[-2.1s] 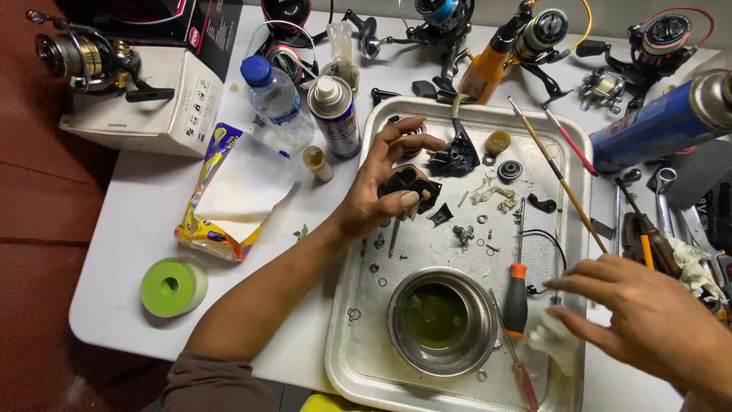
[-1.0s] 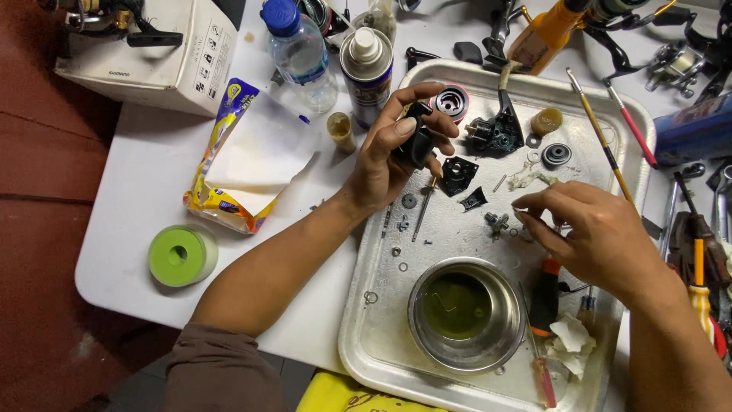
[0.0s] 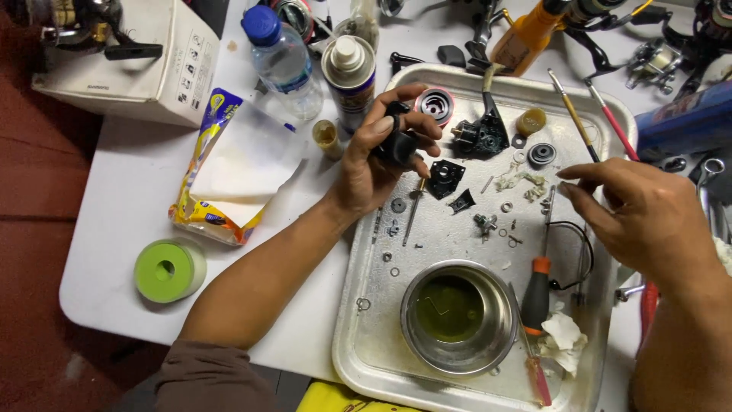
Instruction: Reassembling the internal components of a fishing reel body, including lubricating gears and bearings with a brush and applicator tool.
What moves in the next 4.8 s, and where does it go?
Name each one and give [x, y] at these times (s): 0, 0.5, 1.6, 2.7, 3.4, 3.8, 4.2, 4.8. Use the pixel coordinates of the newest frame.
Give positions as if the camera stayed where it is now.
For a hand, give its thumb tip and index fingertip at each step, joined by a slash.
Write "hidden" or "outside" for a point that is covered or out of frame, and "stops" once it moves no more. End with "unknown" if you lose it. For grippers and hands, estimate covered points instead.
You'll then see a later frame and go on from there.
black reel rotor: [396, 137] [404, 146] [408, 151] [468, 193] [473, 210] [473, 215] [473, 219] [472, 225]
small black bail arm: hidden hidden hidden [486, 182] [512, 211] [513, 213] [509, 219] [508, 227]
left hand: [391, 124]/[419, 93] [394, 129]/[423, 95] [402, 139]/[428, 100] [481, 196]/[489, 167] [510, 249]/[502, 185] [508, 248]/[497, 192] [511, 244]/[506, 199] [502, 248]/[506, 205]
right hand: [563, 195]/[563, 173] [648, 209]/[642, 191] [552, 215]/[568, 216] [552, 225]/[542, 206] [514, 234]/[516, 224] [514, 233]/[515, 224] [513, 235]/[528, 210] [505, 241]/[522, 194]

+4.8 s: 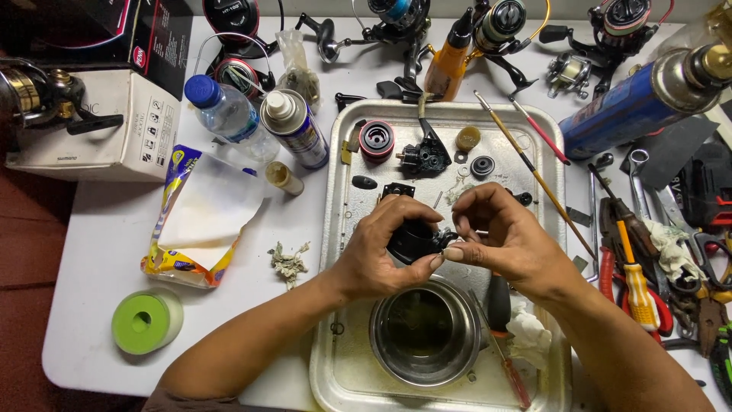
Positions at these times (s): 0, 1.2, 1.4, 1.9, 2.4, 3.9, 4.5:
black reel rotor: [414, 240] [395, 212] [395, 212] [396, 209] [381, 197] stops
crumpled white tissue: [527, 334] [643, 261] [631, 282] [532, 362] stops
yellow screwdriver with orange shaft: [633, 271] [633, 271] [633, 271] [633, 271] [632, 260] [485, 210] [484, 217]
small black bail arm: [446, 238] [415, 206] [415, 206] [415, 205] hidden hidden hidden
left hand: [440, 259]/[438, 218] [411, 225]/[409, 187] [408, 225]/[407, 188] [407, 225]/[406, 185] [395, 209]/[391, 169] [407, 213]/[396, 173] [406, 211]/[395, 174]
right hand: [448, 251]/[457, 206] [644, 273]/[680, 226] [649, 273]/[640, 253] [616, 292]/[658, 279] [619, 272]/[647, 249] [511, 241]/[508, 211] [506, 244]/[510, 224]

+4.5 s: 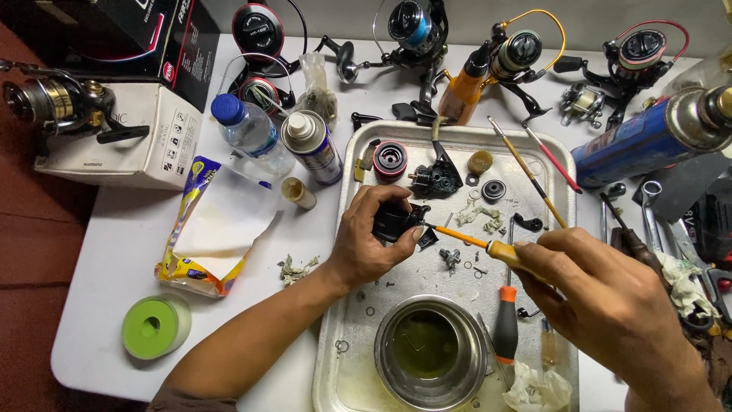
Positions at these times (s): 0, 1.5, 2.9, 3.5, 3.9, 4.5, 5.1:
right hand: [516, 272]/[521, 252] [493, 278]/[493, 250] [482, 253]/[494, 237] [483, 263]/[488, 241] [482, 268]/[479, 250] [476, 266]/[485, 244] [473, 257]/[482, 239]

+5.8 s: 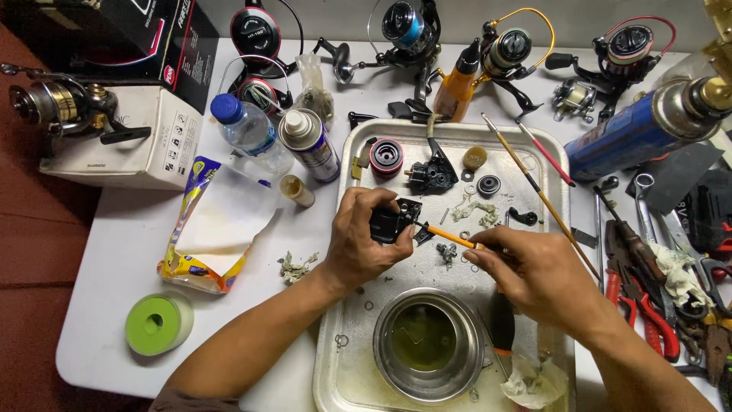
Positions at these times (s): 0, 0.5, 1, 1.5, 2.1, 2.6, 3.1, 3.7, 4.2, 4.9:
right hand: [469, 264]/[472, 247] [469, 246]/[481, 234] [466, 267]/[476, 242] [469, 262]/[475, 245] [468, 263]/[476, 241] [469, 262]/[477, 239] [468, 259]/[475, 236] [468, 248]/[476, 236] [468, 275]/[471, 253] [466, 264]/[471, 249]

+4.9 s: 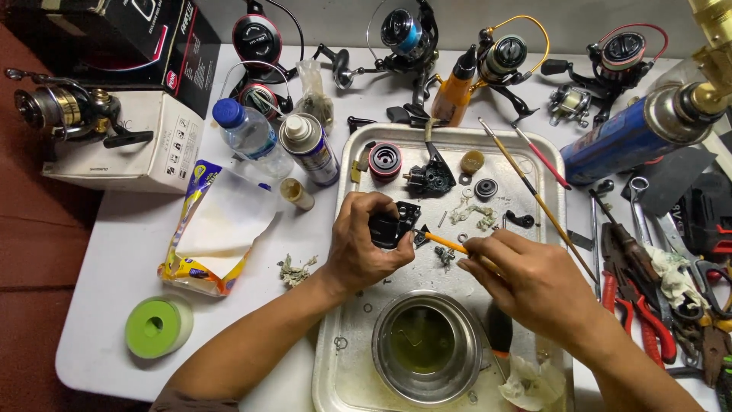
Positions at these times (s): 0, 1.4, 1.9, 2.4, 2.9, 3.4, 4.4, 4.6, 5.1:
yellow screwdriver with orange shaft: [471, 254] [469, 256] [464, 243] [462, 249] [474, 271] [464, 267] [456, 255] [457, 257] [463, 277]
left hand: [408, 236]/[389, 204] [410, 238]/[392, 207] [405, 232]/[389, 205] [405, 236]/[389, 207] [407, 245]/[391, 217] [405, 242]/[395, 215] [408, 241]/[391, 211] [408, 243]/[392, 212] [411, 253]/[398, 228]
right hand: [463, 266]/[467, 251] [470, 267]/[460, 251] [477, 252]/[463, 247] [462, 266]/[456, 242] [460, 283]/[449, 263] [462, 266]/[443, 264] [459, 274]/[447, 244] [459, 275]/[446, 247] [459, 276]/[441, 280]

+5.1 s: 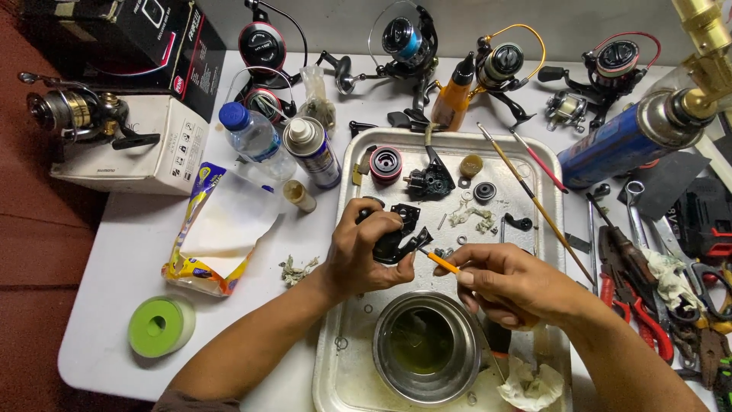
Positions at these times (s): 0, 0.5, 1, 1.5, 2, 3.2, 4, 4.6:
black reel rotor: [389, 238] [392, 237] [394, 234] [390, 238] [393, 254] [404, 268] [432, 247] [426, 242]
crumpled white tissue: [531, 386] [531, 386] [531, 386] [531, 386] [531, 386] [433, 279] [465, 259] [461, 239]
yellow screwdriver with orange shaft: [464, 275] [462, 270] [472, 267] [552, 295] [539, 303] [529, 352] stops
small black bail arm: [415, 243] [417, 240] [420, 239] [419, 267] [418, 299] [418, 299] hidden hidden
left hand: [413, 252]/[401, 227] [414, 246]/[402, 223] [418, 244]/[402, 215] [406, 235]/[402, 196] [420, 269]/[428, 225] [426, 270]/[425, 274] [440, 193]/[465, 187] [445, 164]/[476, 201]
right hand: [460, 275]/[442, 279] [461, 272]/[440, 264] [466, 272]/[453, 265] [539, 297]/[552, 272] [522, 314]/[545, 295] [439, 289]/[422, 271] [456, 276]/[447, 249] [462, 256]/[443, 241]

